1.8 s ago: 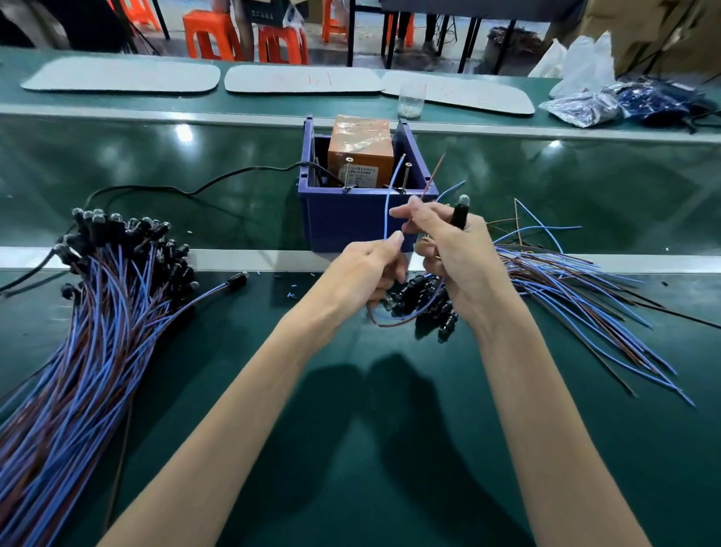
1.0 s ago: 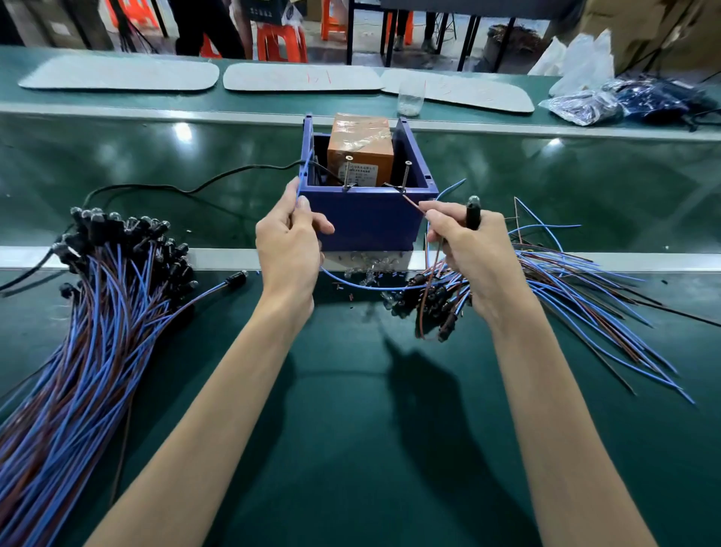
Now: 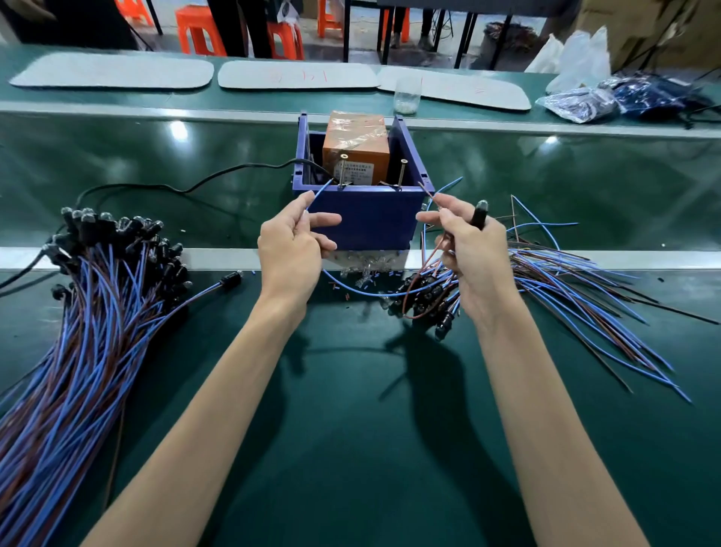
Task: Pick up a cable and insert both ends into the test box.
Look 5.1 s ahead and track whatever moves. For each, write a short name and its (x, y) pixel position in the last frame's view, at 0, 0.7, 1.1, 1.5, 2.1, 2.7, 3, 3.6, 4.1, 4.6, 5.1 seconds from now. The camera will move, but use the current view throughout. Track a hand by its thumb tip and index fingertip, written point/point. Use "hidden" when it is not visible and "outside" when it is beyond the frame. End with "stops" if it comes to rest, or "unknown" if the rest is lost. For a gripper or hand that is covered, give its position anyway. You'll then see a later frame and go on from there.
blue and brown cable with small lamp: (419, 290) (418, 288) (417, 287) (418, 288) (414, 298) (479, 179) (554, 118) (491, 208) hidden hidden hidden
blue and brown cable with small lamp: (193, 298) (193, 298) (193, 298) (193, 298) (193, 298) hidden hidden hidden (271, 327) (366, 239) (422, 309)
left hand: (298, 216)/(304, 190) (299, 213)/(324, 195) (301, 215)/(325, 192) (300, 214)/(325, 192) (321, 231)/(352, 224) (261, 259)/(261, 249) (262, 280)/(260, 261) (242, 287)/(232, 272) (440, 242)/(445, 228) (308, 217)/(361, 223) (394, 218)/(426, 230)
right hand: (443, 217)/(433, 197) (439, 217)/(424, 196) (437, 216)/(425, 198) (437, 218)/(425, 201) (429, 209)/(403, 214) (505, 163)/(483, 171) (489, 172)/(478, 161) (435, 250)/(419, 242) (377, 261)/(353, 253) (433, 173)/(394, 246) (429, 181)/(405, 215)

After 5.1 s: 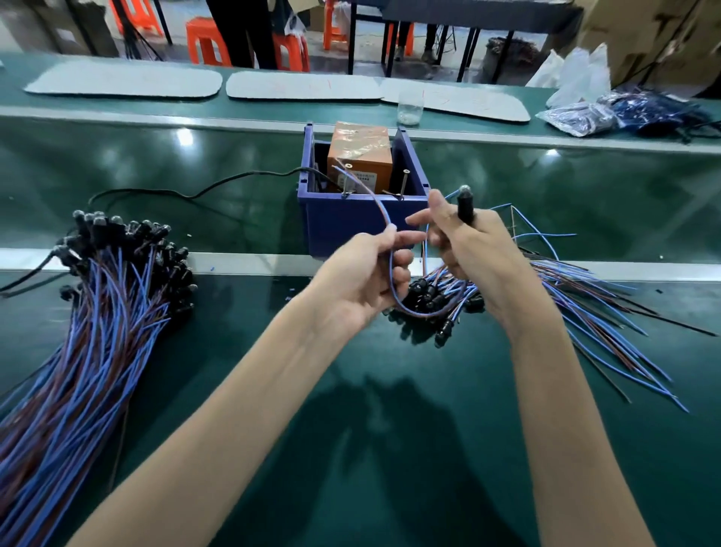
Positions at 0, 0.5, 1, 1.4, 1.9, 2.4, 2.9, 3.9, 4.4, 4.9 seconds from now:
blue and brown cable with small lamp: (422, 315) (440, 355) (414, 347) (422, 352) (420, 354) (418, 331) (424, 295) (416, 306) stops
left hand: (396, 227)/(427, 238) (413, 254)/(426, 272) (404, 249)/(411, 233) (403, 255)/(406, 227) (397, 259)/(398, 240) (362, 228)/(357, 208) (312, 198)/(319, 170) (303, 227)/(324, 205) stops
right hand: (430, 191)/(406, 224) (406, 228)/(398, 250) (394, 225)/(388, 252) (393, 227)/(396, 257) (386, 230)/(392, 265) (427, 212)/(412, 225) (468, 215)/(456, 194) (438, 230)/(424, 206) (442, 235)/(426, 211) (441, 239)/(425, 212)

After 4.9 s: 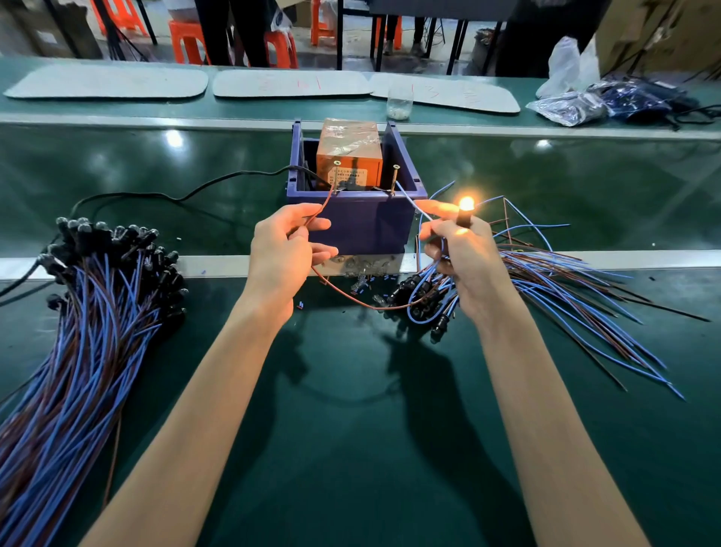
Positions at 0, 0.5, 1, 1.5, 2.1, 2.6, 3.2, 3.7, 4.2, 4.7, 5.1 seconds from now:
blue and brown cable with small lamp: (411, 305) (407, 323) (456, 193) (485, 203) hidden hidden hidden hidden hidden hidden hidden
blue and brown cable with small lamp: hidden hidden hidden hidden hidden hidden (221, 364) (394, 211) (404, 302) (410, 327) (408, 328)
left hand: (295, 228)/(319, 205) (320, 258)/(346, 260) (262, 258)/(268, 257) (207, 313)/(213, 282) (208, 281)/(232, 264) (279, 201)/(281, 176) (394, 229)/(384, 204) (291, 202)/(346, 211) (346, 196)/(373, 227) (387, 236)/(411, 247) (384, 230)/(413, 254)
right hand: (434, 234)/(417, 207) (419, 210)/(396, 241) (505, 163)/(474, 181) (444, 262)/(435, 247) (422, 255)/(398, 236) (341, 263)/(326, 248) (354, 262)/(342, 259) (473, 159)/(443, 181) (431, 189)/(417, 204) (400, 216)/(396, 226) (394, 220)/(393, 222)

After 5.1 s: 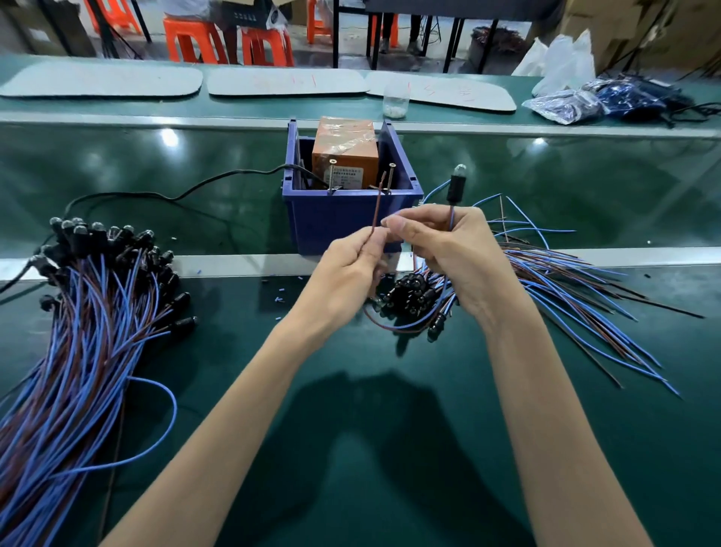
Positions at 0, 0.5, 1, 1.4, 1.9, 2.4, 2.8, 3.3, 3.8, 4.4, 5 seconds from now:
blue and brown cable with small lamp: (406, 327) (401, 333) (396, 329) (395, 331) (383, 307) (382, 320) (381, 317) (377, 297) (386, 312) (399, 326) (404, 309)
left hand: (381, 229)/(409, 252) (385, 250)/(397, 283) (369, 223)/(378, 251) (366, 223)/(370, 255) (332, 207)/(338, 240) (358, 234)/(359, 261) (357, 235)/(354, 263) (332, 223)/(323, 255) (341, 201)/(359, 206) (343, 203)/(355, 194) (307, 236)/(301, 200)
right hand: (391, 218)/(390, 221) (406, 200)/(407, 202) (405, 201)/(407, 211) (393, 218)/(394, 230) (410, 202)/(403, 208) (385, 222)/(386, 231) (385, 219)/(384, 233) (408, 212)/(401, 224) (415, 174)/(359, 215) (350, 249)/(351, 245) (424, 210)/(416, 207)

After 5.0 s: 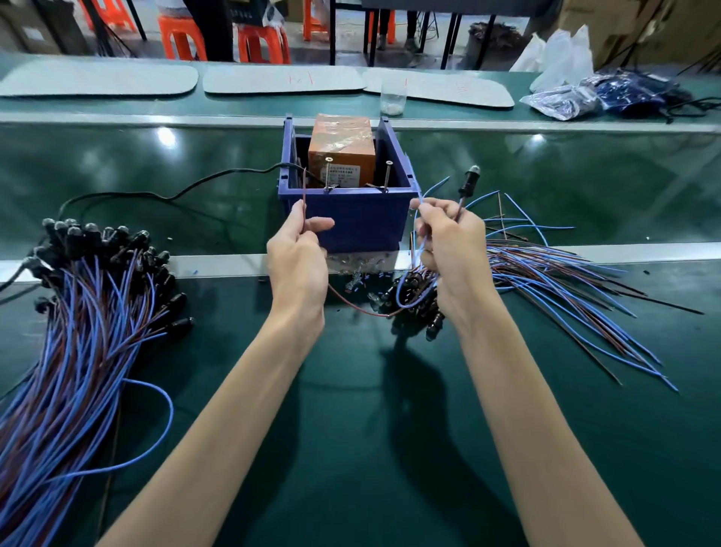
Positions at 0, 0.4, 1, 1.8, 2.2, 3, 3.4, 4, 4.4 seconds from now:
blue and brown cable with small lamp: (402, 308) (404, 300) (396, 287) (406, 281) stops
left hand: (304, 236)/(298, 199) (314, 208)/(306, 221) (305, 212)/(305, 203) (300, 225)/(318, 210) (303, 224)/(318, 212) (305, 227)/(323, 218) (307, 229)/(327, 220) (310, 232)/(331, 225) (301, 225)/(319, 216)
right hand: (422, 208)/(414, 205) (429, 216)/(417, 199) (421, 220)/(416, 193) (416, 217)/(402, 205) (418, 219)/(401, 209) (419, 222)/(400, 211) (416, 223)/(398, 214) (416, 223)/(398, 215) (430, 217)/(418, 202)

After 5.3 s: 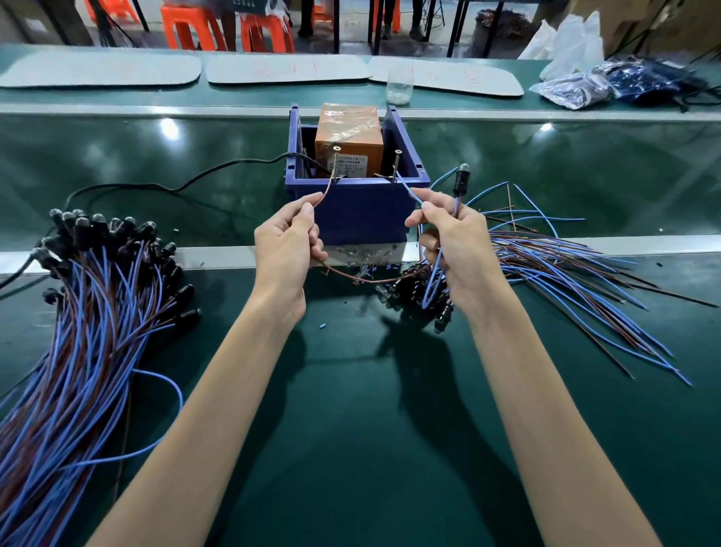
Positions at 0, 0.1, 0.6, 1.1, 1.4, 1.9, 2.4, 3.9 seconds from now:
blue and brown cable with small lamp: (411, 274) (410, 271) (412, 269) (413, 270) (413, 270) (412, 268) (413, 268) (515, 219)
left hand: (307, 207)/(325, 193) (302, 209)/(323, 196) (298, 211)/(322, 200) (302, 213)/(325, 201) (302, 214)/(325, 203) (298, 209)/(320, 199) (297, 208)/(319, 196) (208, 316)/(197, 297)
right hand: (424, 206)/(409, 193) (426, 208)/(410, 194) (429, 216)/(409, 198) (431, 217)/(410, 198) (430, 217)/(410, 198) (430, 214)/(411, 196) (429, 212)/(410, 197) (461, 238)/(446, 226)

